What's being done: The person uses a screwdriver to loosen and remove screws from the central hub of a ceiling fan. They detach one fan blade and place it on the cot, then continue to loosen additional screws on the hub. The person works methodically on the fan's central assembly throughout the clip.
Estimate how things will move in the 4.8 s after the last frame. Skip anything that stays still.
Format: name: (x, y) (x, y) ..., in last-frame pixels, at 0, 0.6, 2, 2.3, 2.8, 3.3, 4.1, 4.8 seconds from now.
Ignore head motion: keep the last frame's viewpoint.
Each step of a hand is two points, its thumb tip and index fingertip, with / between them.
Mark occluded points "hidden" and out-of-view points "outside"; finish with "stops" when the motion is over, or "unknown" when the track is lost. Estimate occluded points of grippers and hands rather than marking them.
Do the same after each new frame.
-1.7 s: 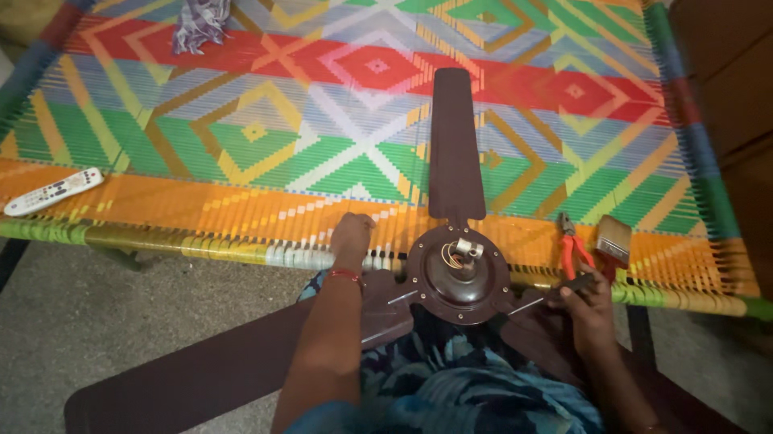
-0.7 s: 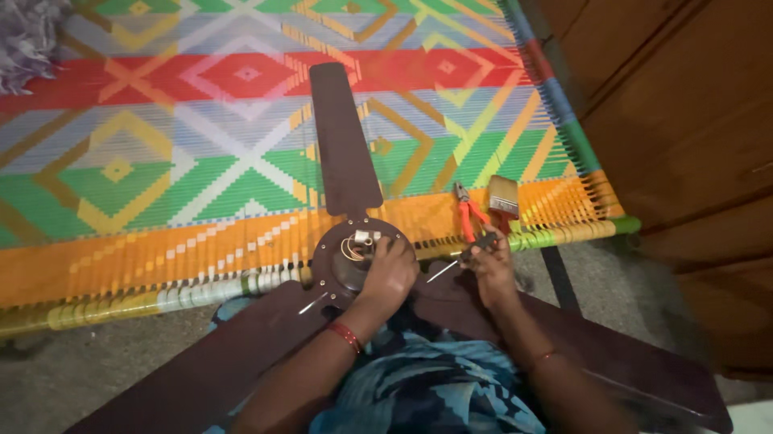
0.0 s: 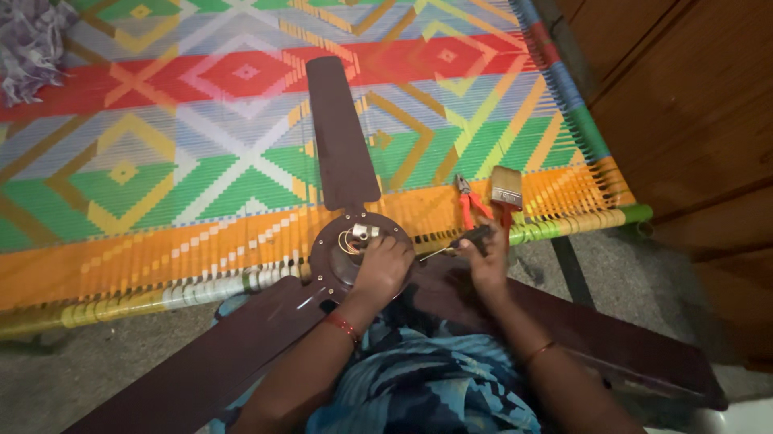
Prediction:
black-handled screwdriver: (457, 244) (434, 250) (414, 244) (412, 247) (422, 247) (415, 253) (423, 245) (416, 251)
right hand: (464, 242)/(480, 218) (445, 253)/(448, 229) (416, 242)/(414, 227) (419, 241)/(416, 232) (428, 246)/(430, 235) (423, 249)/(426, 238) (434, 241)/(432, 232) (429, 253)/(421, 241)

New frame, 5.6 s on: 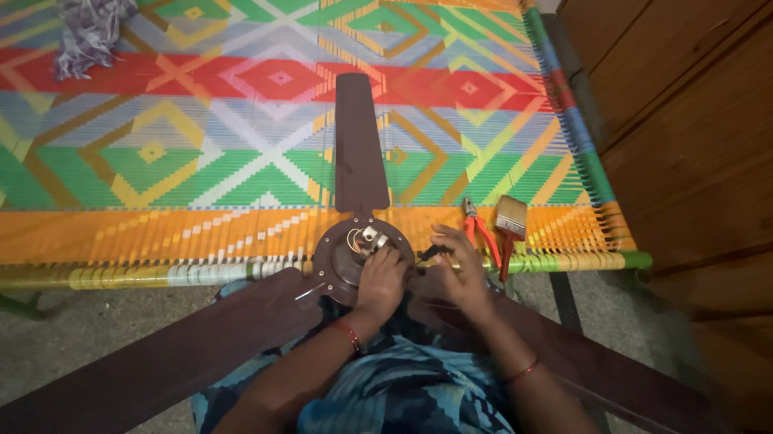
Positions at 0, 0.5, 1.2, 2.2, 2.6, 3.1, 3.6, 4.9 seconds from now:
brown fan blade: (570, 368) (570, 368) (570, 368) (570, 368) (570, 372) (549, 393) (542, 399) (507, 369)
black-handled screwdriver: (426, 256) (421, 255) (428, 253) (444, 264) (434, 271) (432, 279) stops
left hand: (406, 274)/(407, 266) (397, 274)/(408, 261) (401, 274)/(406, 263) (403, 276)/(408, 268) (403, 275)/(411, 264) (407, 280)/(409, 272) (411, 276)/(406, 267) (262, 223)/(263, 221)
right hand: (439, 258)/(436, 242) (442, 258)/(426, 240) (438, 257)/(433, 239) (446, 268)/(449, 259) (436, 279)/(445, 266) (432, 286)/(441, 279) stops

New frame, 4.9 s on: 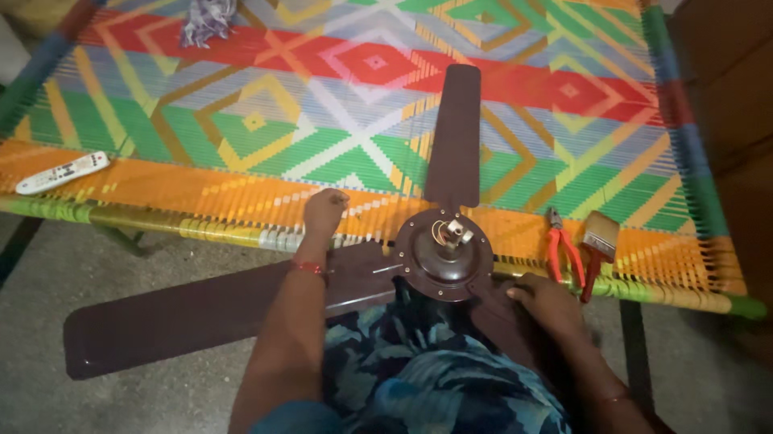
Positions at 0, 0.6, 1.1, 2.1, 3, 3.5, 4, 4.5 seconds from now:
brown ceiling fan: (443, 253) (443, 253) (443, 253) (459, 222) stops
brown fan blade: (580, 395) (582, 389) (589, 393) outside (740, 325) (627, 236) (545, 222) (520, 217)
black-handled screwdriver: (507, 287) (504, 287) (506, 288) hidden (697, 291) (571, 275) (543, 281) (567, 292)
left hand: (345, 200)/(346, 198) (349, 216)/(357, 219) (356, 217)/(355, 212) (403, 214)/(396, 199) (403, 232)/(395, 210) (402, 234)/(393, 217) stops
right hand: (511, 293)/(518, 286) (511, 293)/(514, 283) (512, 294)/(519, 285) (536, 298)/(540, 289) (569, 251)/(579, 252) (492, 309)/(503, 296) (488, 323)/(488, 313) (483, 310)/(485, 293)

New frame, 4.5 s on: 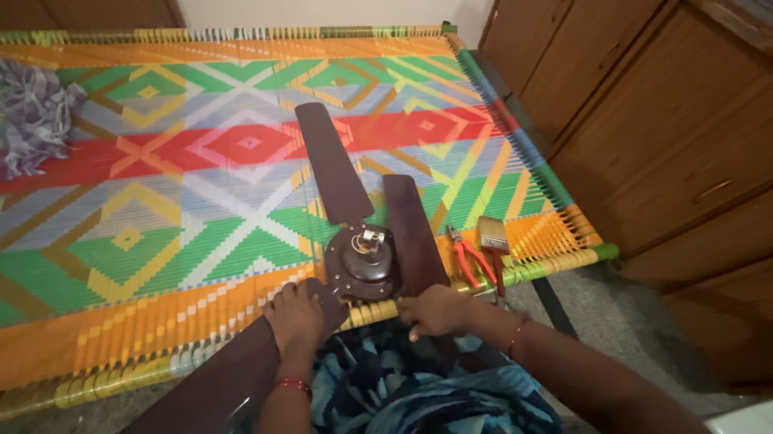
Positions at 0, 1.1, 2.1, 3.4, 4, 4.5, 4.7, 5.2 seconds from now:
brown ceiling fan: (365, 262) (365, 259) (363, 259) (362, 265) (363, 266) (364, 268) (365, 268) (374, 275)
brown fan blade: (414, 244) (433, 217) (433, 218) (426, 209) (434, 210) (436, 216) stops
black-handled screwdriver: (473, 294) (468, 289) hidden hidden hidden hidden (431, 295) (435, 295)
left hand: (317, 298)/(302, 284) (316, 296)/(303, 279) (314, 295)/(301, 279) (323, 303)/(319, 282) (334, 297)/(319, 284) (330, 295)/(316, 280) (327, 295)/(320, 294) (331, 297)/(326, 298)
right hand: (413, 340)/(410, 323) (420, 288)/(412, 280) (488, 248)/(489, 241) (417, 264)/(441, 238) (438, 268)/(443, 241) (410, 258)/(412, 250) (411, 254)/(405, 255) (407, 257)/(403, 268)

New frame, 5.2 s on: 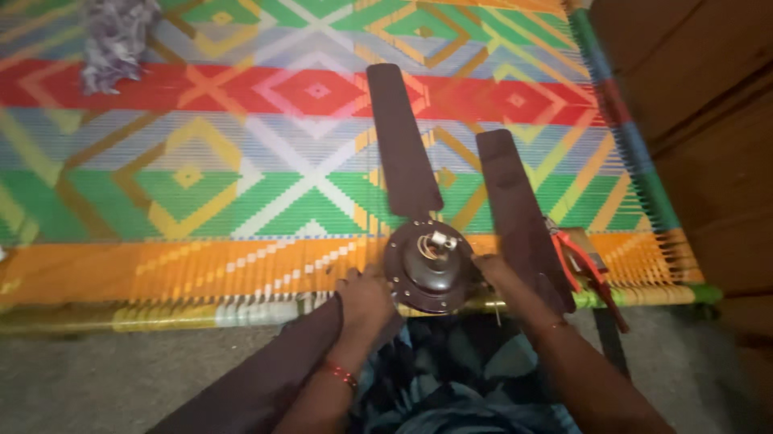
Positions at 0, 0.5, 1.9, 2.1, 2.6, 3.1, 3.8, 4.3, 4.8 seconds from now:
brown ceiling fan: (430, 264) (436, 297) (442, 324) stops
black-handled screwdriver: (495, 301) (520, 341) (470, 303) (438, 317) (425, 321) (414, 322) (397, 317) (402, 311) (405, 323)
left hand: (388, 288)/(383, 286) (389, 310)/(381, 298) (385, 326)/(384, 327) (384, 326)/(381, 328) (379, 327)/(383, 327) (383, 330)/(384, 322) (381, 327)/(383, 325) (381, 329)/(387, 324) (388, 332)/(388, 326)
right hand: (471, 254)/(464, 264) (483, 293)/(484, 307) (478, 296)/(485, 269) (439, 315)/(446, 297) (430, 320)/(436, 303) (404, 324)/(413, 308) (394, 326)/(393, 301) (410, 316)/(398, 284) (405, 332)/(398, 306)

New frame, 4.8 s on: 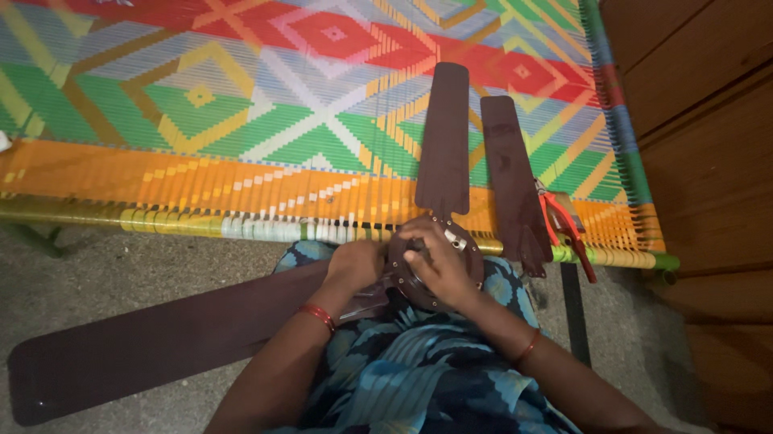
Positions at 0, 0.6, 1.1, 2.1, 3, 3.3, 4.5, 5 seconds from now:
right hand: (410, 255)/(406, 232) (412, 250)/(411, 229) (421, 239)/(415, 226) (428, 238)/(428, 228) (423, 246)/(422, 239) (430, 244)/(419, 235) (422, 245)/(420, 237) (416, 246)/(417, 234)

